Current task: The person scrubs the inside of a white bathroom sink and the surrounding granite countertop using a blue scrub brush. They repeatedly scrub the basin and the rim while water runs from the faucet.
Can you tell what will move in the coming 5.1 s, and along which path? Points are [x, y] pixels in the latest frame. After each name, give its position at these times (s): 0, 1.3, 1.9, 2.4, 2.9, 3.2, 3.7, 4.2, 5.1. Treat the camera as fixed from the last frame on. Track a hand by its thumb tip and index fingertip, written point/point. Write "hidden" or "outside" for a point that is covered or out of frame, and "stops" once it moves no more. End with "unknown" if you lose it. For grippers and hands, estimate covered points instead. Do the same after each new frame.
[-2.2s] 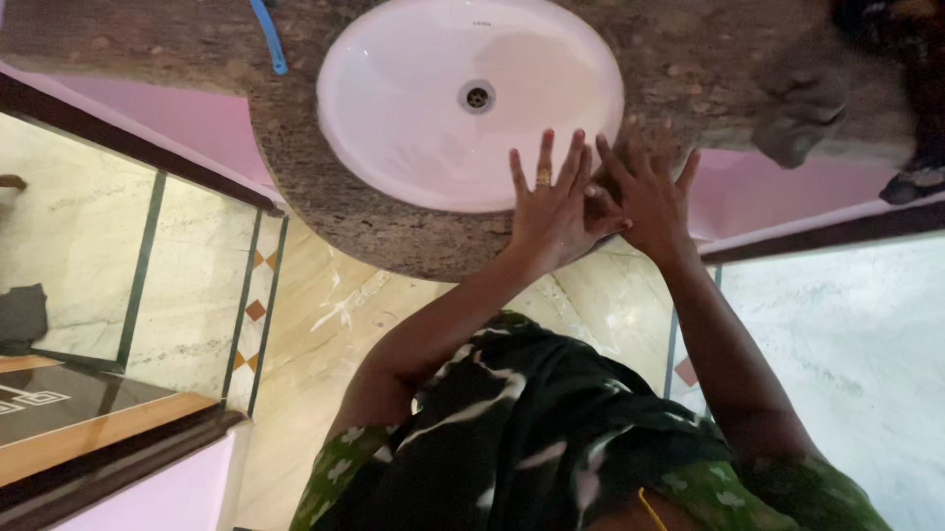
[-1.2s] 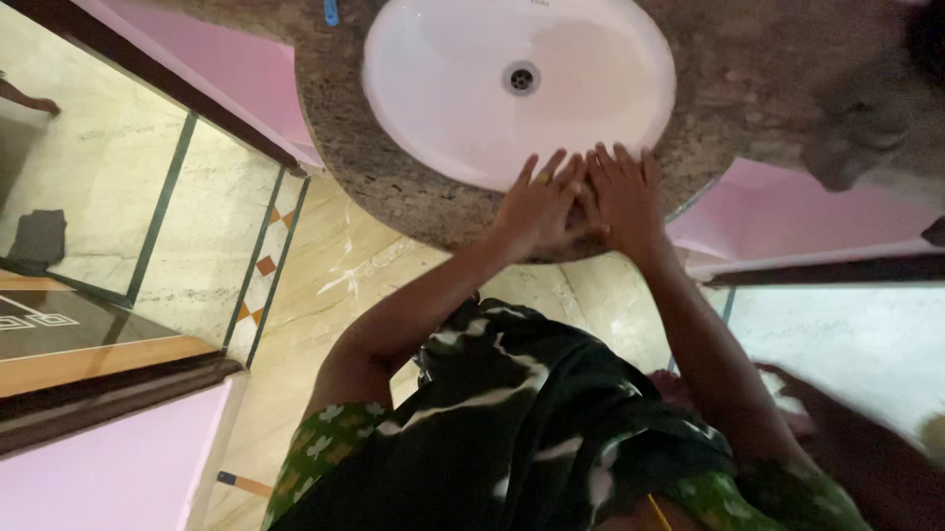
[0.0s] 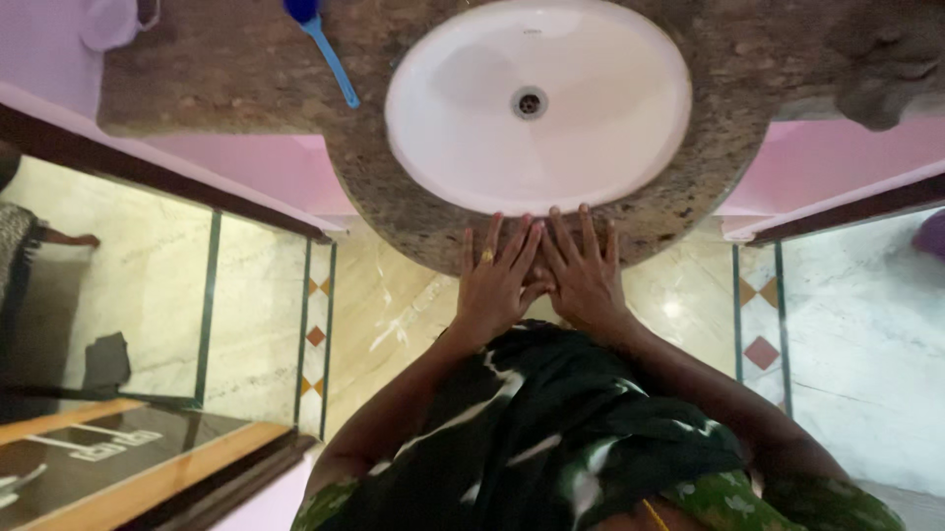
left hand: [550, 286]/[536, 226] [471, 150]/[466, 112] [458, 172]/[469, 141] [456, 175]/[472, 143] [464, 227]/[484, 192] [470, 237]/[493, 202] [473, 234]/[494, 193] [494, 270]/[523, 200] [429, 179]/[439, 139]
right hand: [541, 270]/[543, 226] [475, 149]/[471, 105] [471, 167]/[479, 132] [468, 174]/[485, 137] [472, 223]/[490, 188] [473, 231]/[501, 199] [477, 230]/[498, 195] [509, 231]/[538, 202] [440, 182]/[453, 143]

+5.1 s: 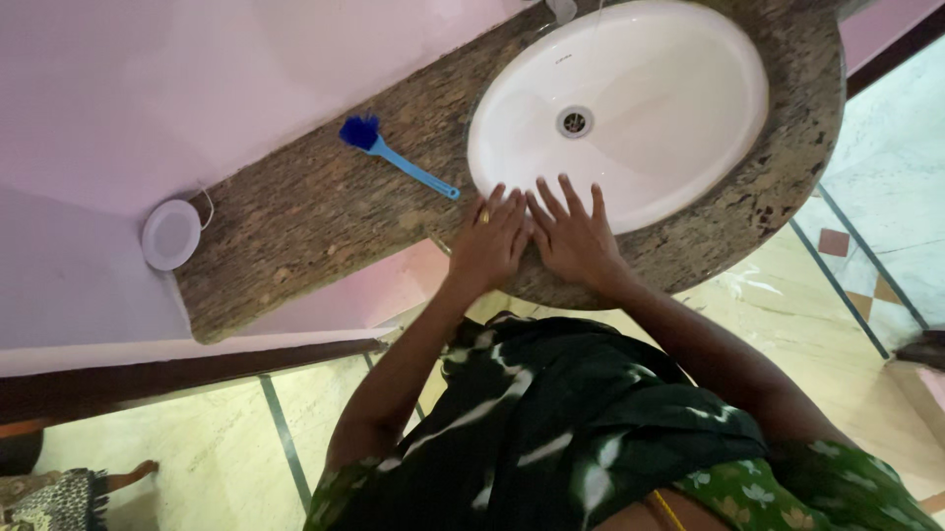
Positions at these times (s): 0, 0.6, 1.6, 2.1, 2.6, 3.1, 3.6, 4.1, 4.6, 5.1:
blue scrub brush: [396, 159] [396, 159] [396, 159] [396, 159] [378, 172] [469, 131] [545, 65] [718, 102] [473, 246] [568, 196]
left hand: [530, 231]/[524, 194] [598, 311]/[587, 240] [559, 51]/[595, 49] [577, 55]/[598, 51] [396, 176]/[353, 168] [471, 145]/[465, 129] [543, 76]/[544, 61] [717, 110]/[718, 103] [480, 247]/[477, 242] [565, 216]/[569, 196]
right hand: [536, 230]/[534, 193] [593, 292]/[598, 242] [690, 190]/[709, 158] [696, 190]/[714, 158] [684, 200]/[701, 177] [683, 202]/[702, 181] [688, 202]/[706, 181] [725, 196]/[742, 167] [795, 191]/[816, 163] [628, 207]/[614, 200]

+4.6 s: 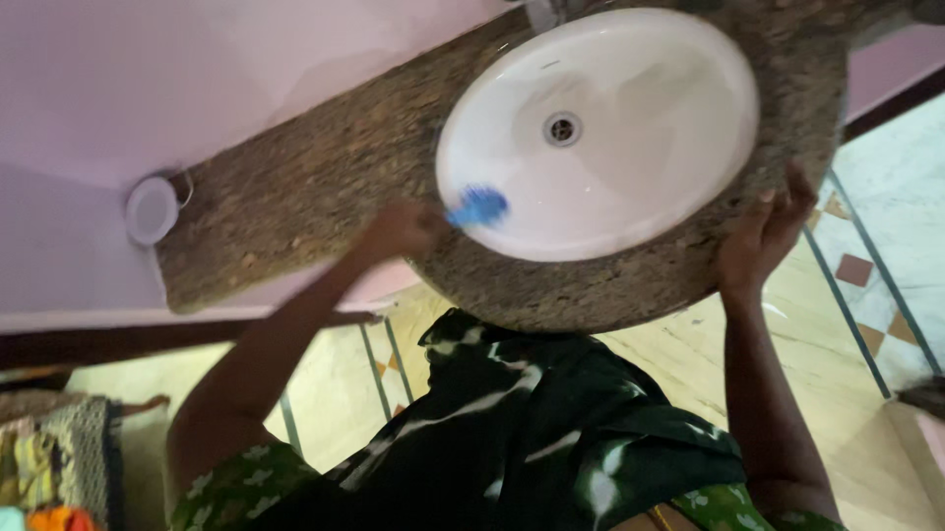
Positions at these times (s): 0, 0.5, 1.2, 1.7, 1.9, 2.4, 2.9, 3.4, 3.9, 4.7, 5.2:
blue scrub brush: [443, 220] [547, 180] [682, 49] [535, 137] [538, 148] [761, 56] [711, 7] [599, 218] [708, 10] [625, 192] [549, 143]
left hand: [449, 222]/[450, 218] [540, 199]/[547, 181] [440, 134]/[417, 105] [436, 133]/[416, 105] [435, 128]/[414, 100] [441, 130]/[422, 102] [442, 131]/[424, 103] [427, 123]/[409, 96] [412, 107]/[391, 81] [421, 109]/[404, 87] [430, 115]/[413, 94]
right hand: [771, 190]/[795, 163] [602, 195]/[590, 187] [663, 49]/[672, 48] [525, 143]/[530, 138] [527, 144]/[528, 140] [749, 23]/[756, 29] [722, 19]/[728, 22] [578, 218]/[588, 217] [685, 12]/[691, 22] [561, 160]/[568, 162] [541, 146]/[553, 148]

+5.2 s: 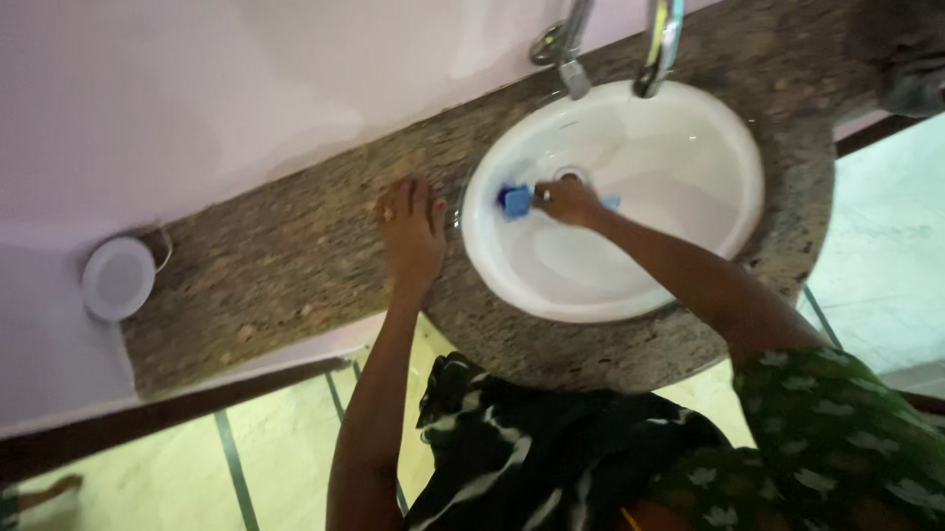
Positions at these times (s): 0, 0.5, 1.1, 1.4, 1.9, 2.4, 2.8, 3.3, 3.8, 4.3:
blue scrub brush: [549, 201] [609, 284] [824, 224] [576, 283] [732, 98] [516, 187] [578, 245] [560, 174] [604, 209] [699, 183]
left hand: [441, 202]/[422, 179] [444, 199]/[429, 177] [455, 195]/[444, 178] [433, 194]/[416, 174] [433, 194]/[415, 170] [423, 183]/[408, 163] [425, 178]/[412, 161] [427, 175]/[408, 154] [437, 179]/[418, 160] [445, 174]/[428, 156]
right hand: [544, 208]/[555, 207] [587, 292]/[601, 288] [783, 241]/[799, 232] [558, 293]/[575, 287] [693, 74]/[702, 95] [499, 192]/[508, 193] [566, 263]/[577, 255] [547, 176]/[557, 184] [578, 214]/[593, 206] [658, 161]/[677, 167]

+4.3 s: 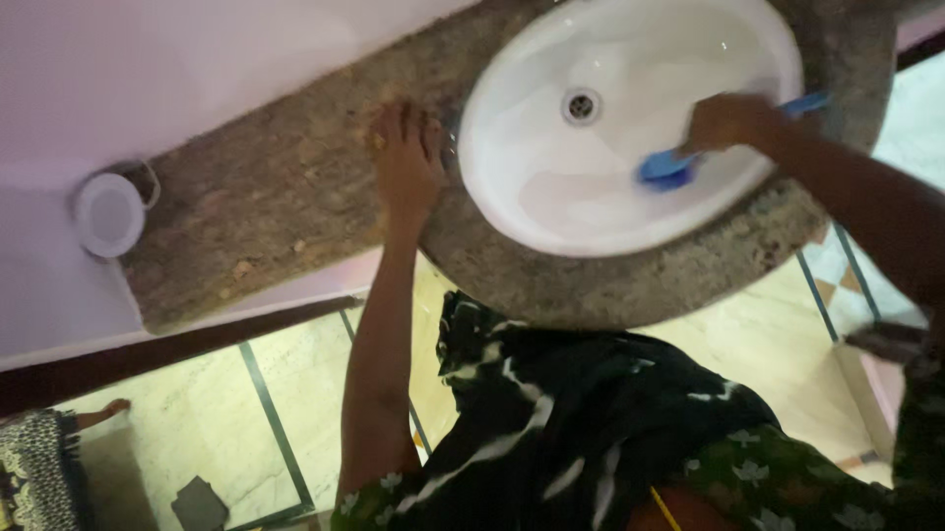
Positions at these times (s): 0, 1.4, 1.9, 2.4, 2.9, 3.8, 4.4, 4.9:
blue scrub brush: [715, 142] [677, 217] [501, 152] [622, 18] [875, 109] [574, 177] [540, 120] [639, 70]
left hand: [433, 127]/[416, 106] [433, 119]/[402, 99] [414, 116]/[390, 95] [418, 131]/[396, 109] [422, 117]/[398, 92] [406, 133]/[383, 113] [399, 124]/[374, 103] [398, 125]/[373, 105]
right hand: [672, 116]/[692, 123] [650, 223]/[666, 218] [486, 160]/[499, 157] [601, 18]/[610, 16] [819, 120]/[835, 112] [556, 179]/[581, 183] [533, 121]/[545, 121] [609, 72]/[624, 72]

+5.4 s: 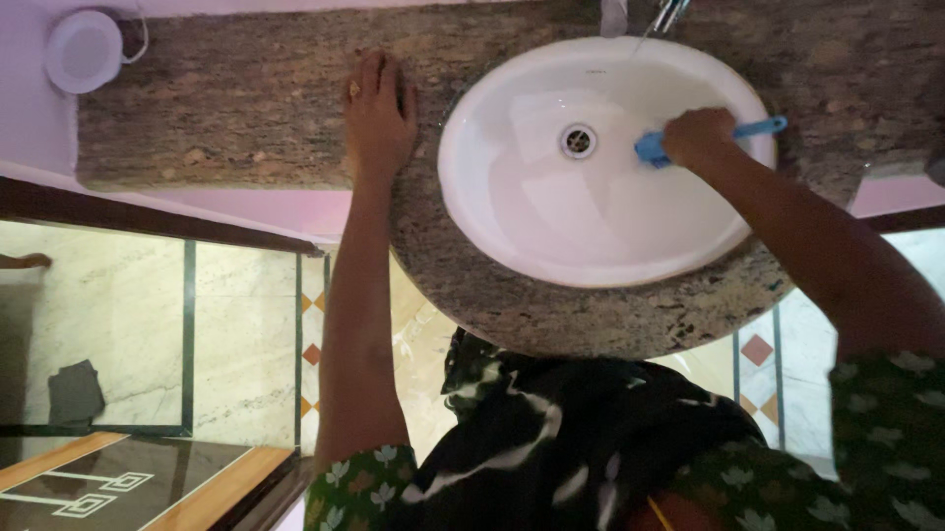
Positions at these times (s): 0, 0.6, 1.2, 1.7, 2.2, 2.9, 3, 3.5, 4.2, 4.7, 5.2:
blue scrub brush: [700, 139] [793, 207] [503, 173] [545, 226] [703, 76] [850, 146] [823, 96] [840, 206] [600, 198] [594, 279] [733, 191]
left hand: [411, 92]/[393, 63] [421, 91]/[407, 61] [404, 85]/[395, 55] [411, 74]/[401, 44] [419, 95]/[409, 59] [416, 81]/[405, 52] [416, 83]/[407, 57] [419, 87]/[412, 59] [574, 240]/[573, 204] [561, 297]/[596, 268] [701, 211]/[736, 179]
right hand: [637, 185]/[651, 185] [743, 222]/[779, 236] [484, 183]/[500, 192] [523, 228]/[547, 232] [678, 59]/[693, 80] [808, 141]/[835, 129] [785, 88]/[812, 86] [798, 195]/[820, 201] [590, 222]/[592, 196] [728, 312]/[749, 287] [727, 320]/[743, 297]

